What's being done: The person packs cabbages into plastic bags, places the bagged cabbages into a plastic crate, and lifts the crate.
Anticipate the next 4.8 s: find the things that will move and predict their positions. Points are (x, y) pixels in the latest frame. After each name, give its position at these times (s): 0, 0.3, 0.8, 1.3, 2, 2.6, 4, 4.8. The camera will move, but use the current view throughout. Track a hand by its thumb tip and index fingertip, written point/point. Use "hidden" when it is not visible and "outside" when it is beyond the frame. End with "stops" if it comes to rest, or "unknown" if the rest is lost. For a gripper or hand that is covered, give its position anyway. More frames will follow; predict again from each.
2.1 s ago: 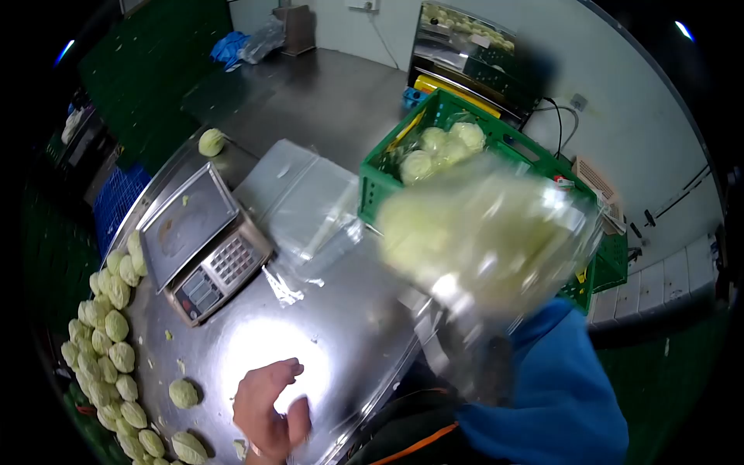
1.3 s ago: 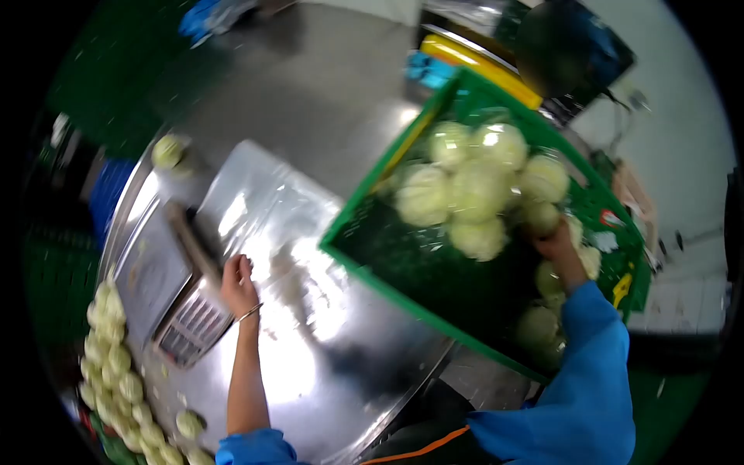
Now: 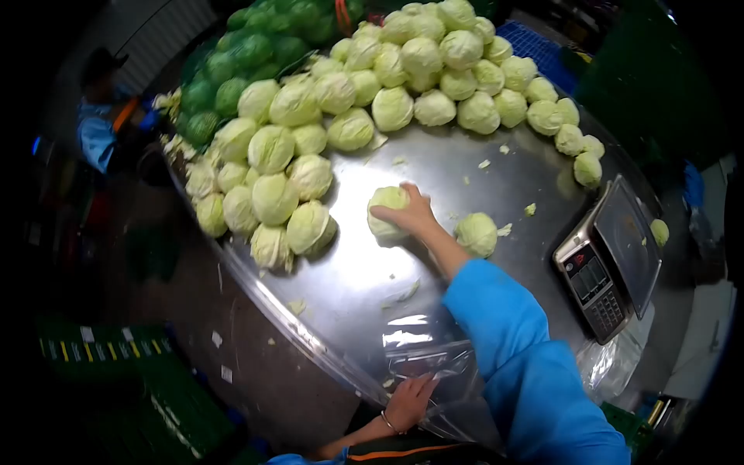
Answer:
clear plastic bag: (430, 360) (432, 291) (504, 343) (527, 359) (521, 354) (514, 414) (513, 460) (487, 419)
pale green cabbage: (391, 213) (578, 249) (638, 253) (638, 253) (564, 365) (471, 358) (501, 414) (488, 375)
left hand: (426, 397)/(437, 377) (390, 318)/(388, 295) (454, 362)/(467, 348) (462, 383)/(485, 369) (465, 394)/(483, 380) (454, 383)/(471, 345) (472, 425)/(462, 430) (449, 393)/(455, 385)
right hand: (376, 216)/(400, 191) (599, 247)/(590, 236) (671, 324)/(669, 328) (674, 326)/(672, 320) (595, 346)/(579, 337) (507, 359)/(501, 356) (476, 454)/(478, 446) (524, 399)/(535, 386)

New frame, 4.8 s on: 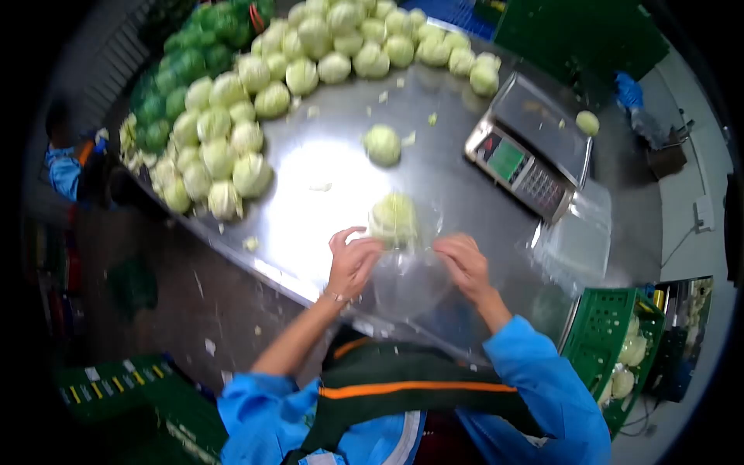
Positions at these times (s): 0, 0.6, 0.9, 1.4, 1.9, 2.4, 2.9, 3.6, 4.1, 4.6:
clear plastic bag: (405, 256) (391, 312) (402, 313) (649, 370) (607, 317) hidden hidden hidden hidden hidden
pale green cabbage: (395, 220) (391, 309) (411, 314) (658, 364) (616, 315) hidden hidden hidden hidden hidden
clear plastic bag: hidden hidden hidden (633, 269) (581, 254) (593, 247) (357, 246) (284, 247) (338, 208) (296, 203)
pale green cabbage: (252, 174) (252, 174) (252, 174) (252, 174) (252, 174) (252, 174) (252, 174) (278, 166) (411, 265) (333, 189)
left hand: (372, 254)/(374, 243) (364, 295)/(362, 297) (396, 288)/(405, 279) (603, 287)/(608, 283) (576, 249)/(571, 247) (589, 250)/(583, 250) (332, 272)/(337, 265) (328, 284)/(326, 260) (368, 264)/(380, 235) (322, 231)/(324, 196)
right hand: (456, 254)/(460, 235) (424, 316)/(430, 316) (438, 310)/(433, 289) (659, 375)/(655, 355) (614, 329)/(604, 323) (619, 366)/(626, 358) (509, 222)/(510, 208) (269, 144)/(273, 146) (427, 232)/(407, 234) (252, 169)/(240, 128)

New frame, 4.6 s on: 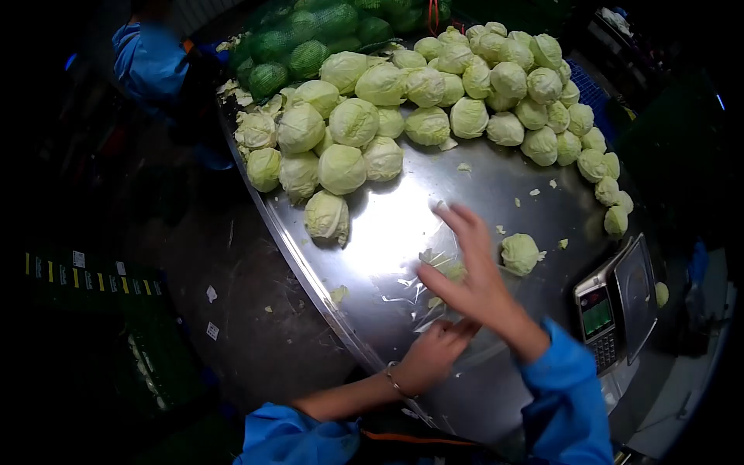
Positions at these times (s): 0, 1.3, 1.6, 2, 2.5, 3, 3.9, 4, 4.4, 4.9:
clear plastic bag: (430, 300) (449, 308) (449, 295) (555, 336) (540, 423) (549, 440) (535, 433) (536, 434) (532, 431) (520, 421)
pale green cabbage: (446, 279) (446, 279) (446, 279) (535, 339) (540, 422) (536, 430) (536, 420) stops
pale green cabbage: (342, 169) (427, 322) (431, 310) (526, 307) (525, 401) (536, 413) (518, 403) stops
left hand: (449, 353)/(474, 325) (414, 356)/(395, 329) (419, 332)/(408, 306) (566, 303)/(568, 298) (533, 388)/(532, 376) (558, 419)/(545, 421) (502, 402)/(490, 405) (502, 399)/(490, 400) (500, 396)/(490, 400) (471, 375)/(482, 357)
right hand: (425, 271)/(440, 210) (441, 337)/(468, 319) (475, 322)/(471, 319) (612, 376)/(599, 377) (555, 459)/(555, 455) (573, 454)/(573, 451) (496, 418)/(500, 417) (500, 423)/(505, 420) (494, 411)/(495, 410) outside

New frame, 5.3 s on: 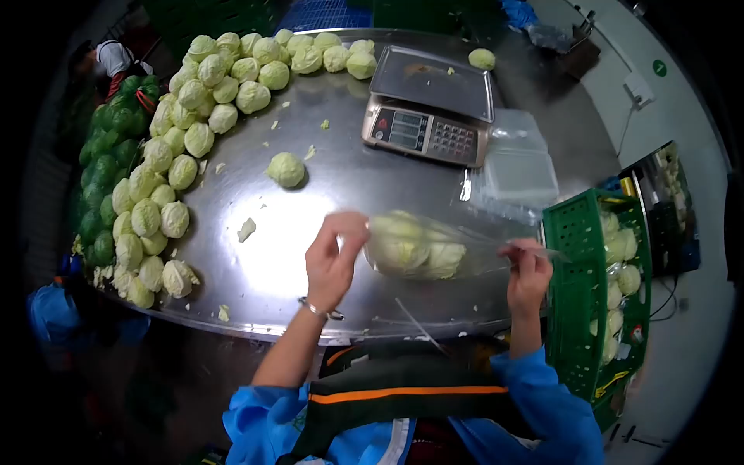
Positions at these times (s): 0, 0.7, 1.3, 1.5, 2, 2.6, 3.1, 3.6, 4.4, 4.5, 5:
clear plastic bag: (430, 246) (351, 269) (337, 260) (331, 254) (341, 280) (357, 294) (357, 288) (354, 285) (367, 290) (369, 289) (628, 281)
pale green cabbage: (442, 252) (378, 263) (364, 254) (364, 254) (373, 276) (381, 292) (380, 288) (375, 285) (385, 280) (391, 286) (636, 281)
pale green cabbage: (398, 242) (332, 275) (322, 273) (317, 264) (327, 288) (338, 302) (337, 296) (334, 293) (345, 301) (341, 295) (615, 276)
left hand: (361, 226)/(364, 225) (295, 266)/(300, 278) (338, 279)/(325, 251) (303, 272)/(282, 261) (298, 277)/(294, 289) (303, 301)/(300, 300) (306, 285)/(304, 289) (305, 278)/(303, 283) (336, 279)/(336, 273) (326, 258)/(336, 265) (563, 278)/(575, 246)
right hand: (507, 236)/(499, 238) (404, 243)/(400, 262) (310, 209)/(304, 186) (362, 211)/(375, 195) (385, 257)/(391, 260) (399, 297)/(398, 286) (407, 274)/(411, 273) (392, 275)/(399, 283) (399, 265)/(391, 262) (410, 261)/(396, 262) (636, 277)/(627, 257)

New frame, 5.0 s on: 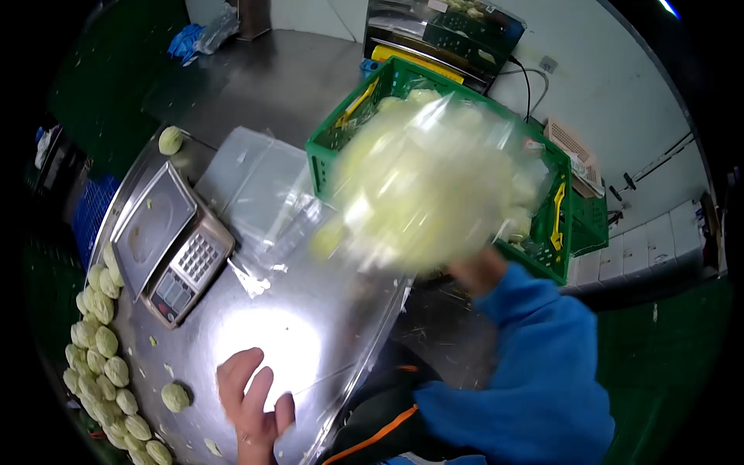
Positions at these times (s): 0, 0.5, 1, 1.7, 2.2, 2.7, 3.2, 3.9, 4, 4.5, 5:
clear plastic bag: (432, 184) (459, 161) stops
pale green cabbage: (448, 163) (454, 147) stops
pale green cabbage: (407, 203) (465, 179) (460, 183) stops
clear plastic bag: hidden (272, 196) (264, 201) (216, 378) outside (212, 457) (217, 458) (231, 432) (232, 425) (252, 411) (259, 426)
pale green cabbage: (117, 373) (117, 373) (117, 373) (117, 373) (117, 373) (127, 388) (131, 348) (141, 238) (141, 238) (140, 232) (267, 432)
left hand: (287, 384)/(259, 349) (280, 214)/(273, 208) (280, 212)/(273, 212) (223, 415)/(216, 412) outside outside outside (257, 448)/(241, 437) (257, 444)/(243, 433) (285, 440)/(272, 433) (274, 423)/(254, 415)
right hand: (430, 179)/(391, 178) (479, 172)/(463, 172) (476, 158)/(469, 154) (278, 310)/(264, 296) (137, 400)/(113, 381) (139, 397)/(114, 379) (122, 364)/(115, 336) (169, 204)/(180, 181) (152, 206)/(166, 175) (128, 235)/(137, 217) (247, 435)/(226, 403)

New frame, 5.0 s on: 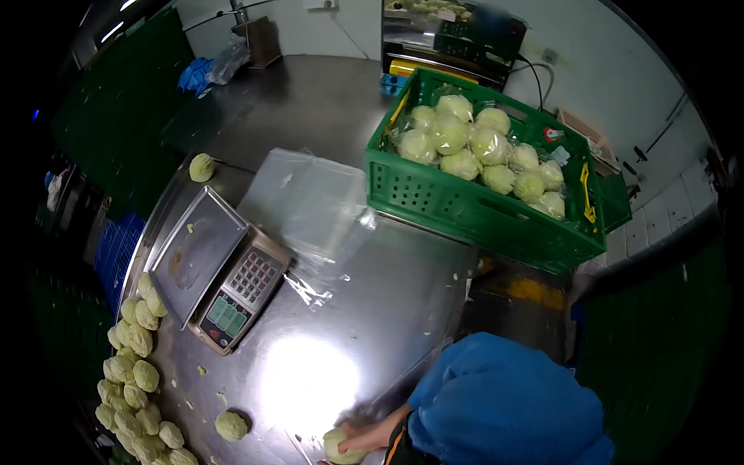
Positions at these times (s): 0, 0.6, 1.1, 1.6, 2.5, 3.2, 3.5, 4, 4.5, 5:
clear plastic bag: (331, 442) outside outside outside outside outside outside (306, 420) (334, 421) (332, 412)
pale green cabbage: (344, 445) outside outside outside outside (300, 464) (301, 436) (306, 375) stops
pale green cabbage: outside outside outside outside outside outside outside (321, 420) stops
left hand: (346, 436)/(323, 432) outside outside outside outside outside outside (315, 453)/(301, 442) (337, 447)/(336, 444) (341, 448)/(346, 448)
right hand: (328, 450)/(299, 421) outside outside outside outside (266, 457)/(263, 448) (222, 448)/(226, 440) (336, 422)/(332, 416) (400, 431)/(383, 422) (380, 461)/(374, 455)

